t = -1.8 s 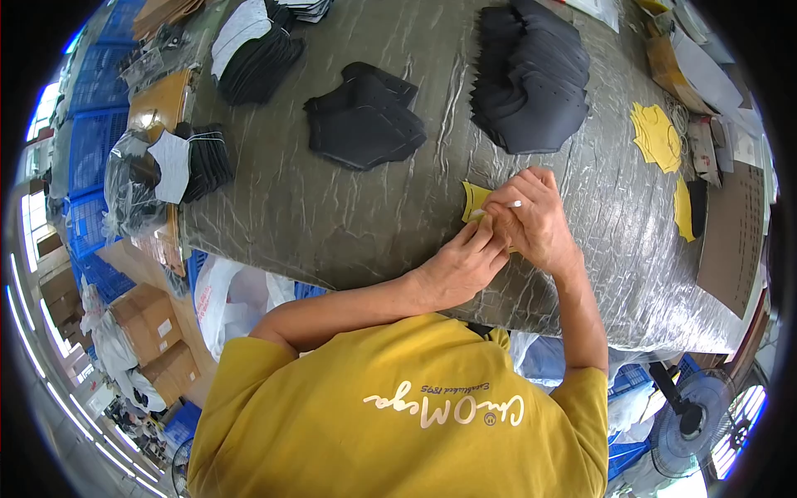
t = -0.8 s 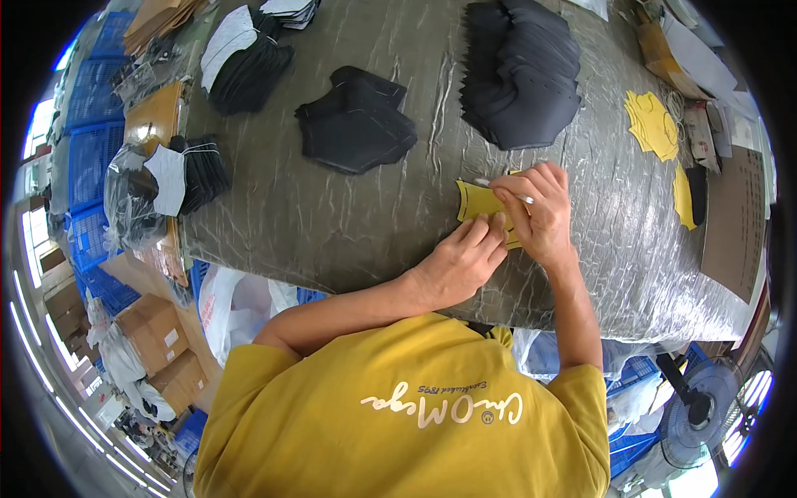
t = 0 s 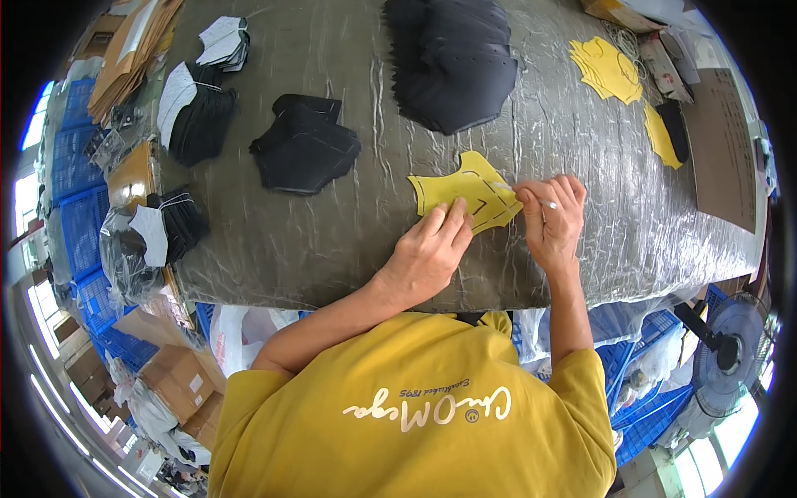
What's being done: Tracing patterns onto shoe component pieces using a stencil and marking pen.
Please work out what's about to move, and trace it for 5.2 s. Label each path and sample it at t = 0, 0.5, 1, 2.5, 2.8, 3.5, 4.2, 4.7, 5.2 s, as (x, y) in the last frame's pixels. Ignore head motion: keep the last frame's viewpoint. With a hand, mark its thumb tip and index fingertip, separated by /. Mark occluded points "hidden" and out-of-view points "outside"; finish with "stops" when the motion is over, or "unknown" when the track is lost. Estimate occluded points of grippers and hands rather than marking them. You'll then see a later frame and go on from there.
yellow slotted stencil: (470, 194) (467, 194) (467, 192) (466, 193) (477, 185) (603, 158) (572, 158) (575, 158) (542, 172)
white marking pen: (526, 195) (521, 195) (537, 224) (539, 189) (548, 187) hidden hidden hidden hidden
black leather shoe piece: hidden hidden hidden hidden (468, 223) (329, 171) (306, 118) stops
black leather shoe piece: (461, 92) (461, 92) (461, 92) (461, 92) (461, 92) (461, 92) (461, 92) (489, 161) (465, 209)
left hand: (448, 244)/(466, 218) (446, 242)/(465, 216) (445, 240)/(464, 215) (439, 240)/(462, 215) (437, 231)/(453, 198) (299, 197)/(299, 178) (335, 142)/(344, 104) (478, 171)/(505, 127) (439, 247)/(469, 221)
right hand: (522, 187)/(521, 191) (515, 190)/(515, 192) (532, 216)/(533, 217) (533, 192)/(535, 185) (522, 191)/(523, 190) (615, 183)/(609, 162) (600, 179)/(597, 163) (601, 177)/(596, 163) (583, 185)/(580, 175)

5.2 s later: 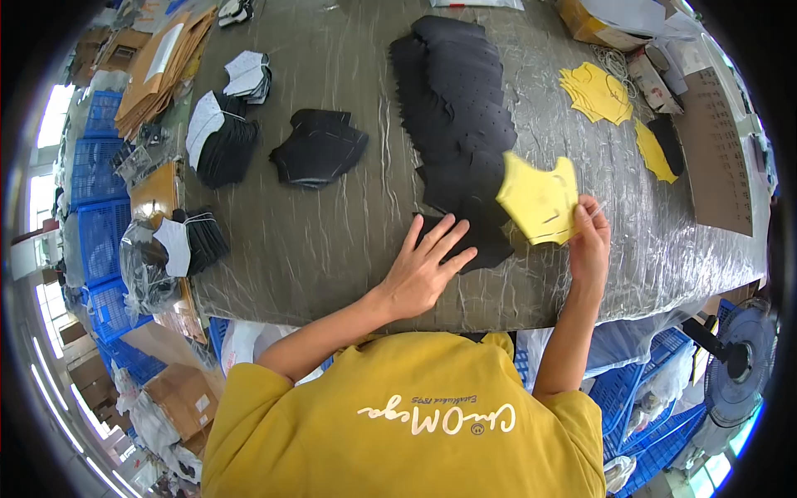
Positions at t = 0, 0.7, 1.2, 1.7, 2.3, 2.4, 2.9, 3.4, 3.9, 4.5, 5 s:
yellow slotted stencil: (539, 199) (467, 266) (457, 274) (455, 272) (455, 265) (454, 263) (455, 265) (457, 262) (441, 255) (437, 265) (450, 264)
white marking pen: hidden (507, 264) (497, 288) (497, 284) (496, 279) (497, 280) (501, 281) (502, 279) (439, 273) (437, 255) (464, 249)
black leather shoe piece: (467, 237) (453, 236) (441, 245) hidden hidden hidden hidden hidden hidden hidden hidden
left hand: (444, 273)/(470, 247) (428, 295)/(445, 266) (421, 300)/(437, 274) (421, 297)/(437, 273) (414, 282)/(440, 270) (415, 286)/(440, 271) (438, 309)/(452, 288) (447, 311)/(453, 288) stops
right hand: (578, 208)/(575, 199) (495, 289)/(502, 256) (488, 302)/(491, 276) (486, 297)/(490, 276) (484, 292)/(489, 270) (484, 292)/(489, 271) (488, 291)/(493, 270) (493, 287)/(495, 269) (433, 274)/(434, 273) (423, 256)/(428, 257) (455, 247)/(458, 249)

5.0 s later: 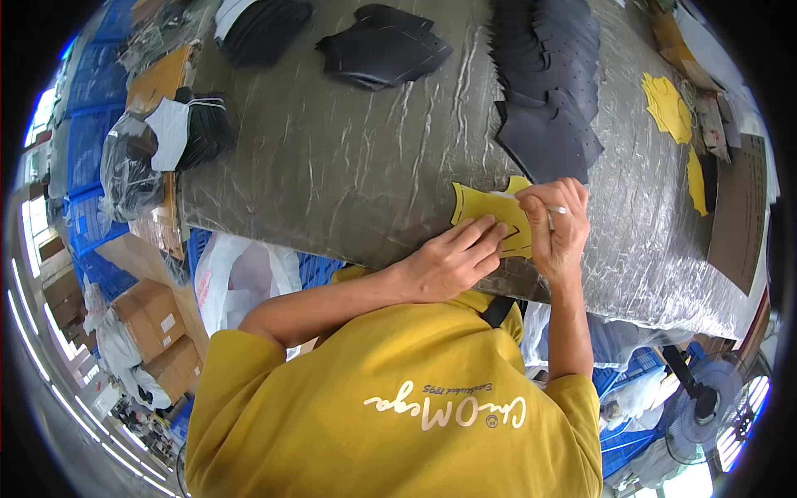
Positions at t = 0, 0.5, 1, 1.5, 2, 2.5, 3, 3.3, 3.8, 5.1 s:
yellow slotted stencil: (497, 215) (498, 216) (500, 215) (500, 215) (499, 215) (501, 216) (638, 212) (621, 199) (606, 192) (505, 219)
white marking pen: (529, 202) (540, 210) (561, 261) (528, 273) (572, 260) (547, 232) hidden hidden hidden (541, 244)
black leather shoe piece: hidden hidden hidden hidden hidden hidden (500, 220) (411, 101) (376, 70) (376, 70)
left hand: (484, 263)/(494, 244) (476, 260)/(490, 243) (470, 254)/(490, 241) (465, 251)/(485, 239) (466, 252)/(483, 239) (464, 253)/(485, 240) (463, 215)/(479, 199) (368, 107)/(372, 93) (486, 183)/(522, 164) (456, 240)/(492, 213)
right hand: (520, 197)/(523, 200) (540, 205)/(539, 208) (559, 253)/(561, 255) (523, 263)/(525, 266) (570, 251)/(568, 255) (540, 231)/(545, 219) (628, 238)/(628, 222) (622, 239)/(623, 222) (619, 227)/(619, 220) (527, 257)/(540, 233)

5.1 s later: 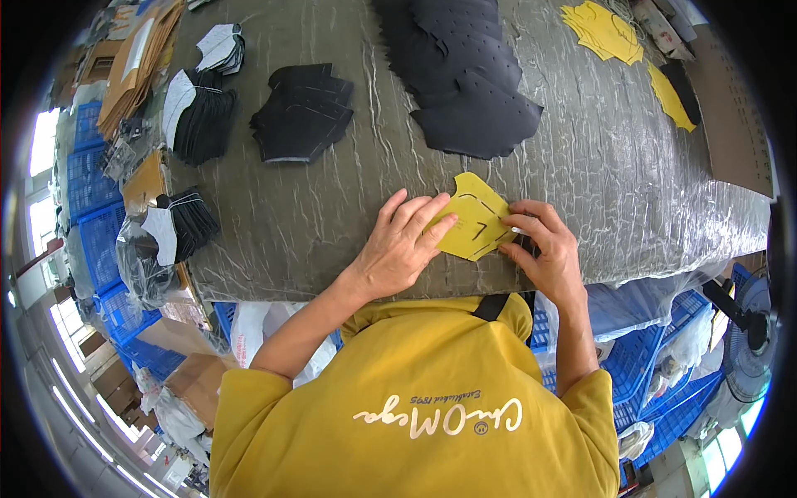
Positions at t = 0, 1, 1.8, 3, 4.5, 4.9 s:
yellow slotted stencil: (470, 218) (471, 217) (469, 205) (451, 196) (468, 204) (468, 204)
white marking pen: (514, 230) (517, 228) (524, 218) (454, 213) (501, 180) (497, 183)
left hand: (432, 252)/(452, 217) (424, 246)/(453, 221) (454, 259)/(469, 226) (473, 263)/(480, 235) (470, 259)/(479, 228) (463, 257)/(478, 228)
right hand: (505, 248)/(508, 220) (506, 249)/(509, 216) (512, 234)/(514, 207) (446, 217)/(452, 213) (486, 178)/(490, 180) (495, 178)/(494, 180)

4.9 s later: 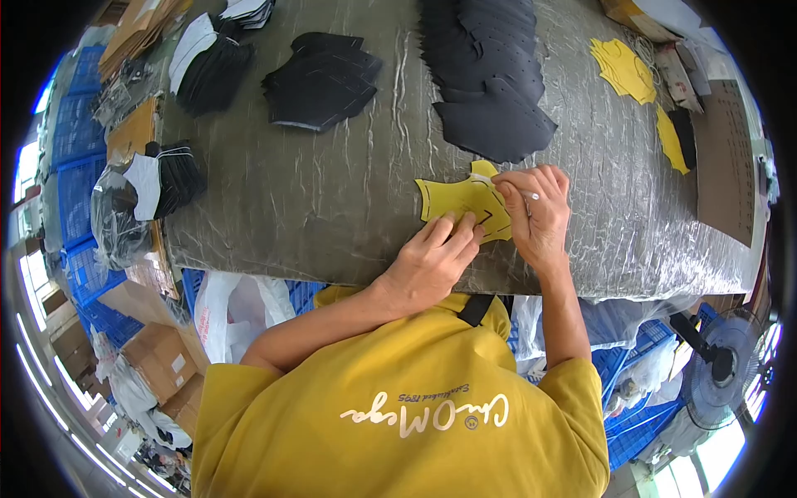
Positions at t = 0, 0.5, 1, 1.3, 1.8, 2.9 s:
white marking pen: (506, 187) (508, 192) (531, 221) (547, 245) (509, 255) (535, 208)
left hand: (457, 254)/(476, 228) (455, 253)/(475, 228) (447, 252)/(474, 227) (441, 250)/(473, 227) (439, 249)/(467, 227) (439, 246)/(463, 217)
right hand: (504, 182)/(503, 184) (504, 189)/(505, 189) (529, 217)/(530, 215) (541, 236)/(543, 238) (505, 246)/(507, 248) (525, 209)/(527, 201)

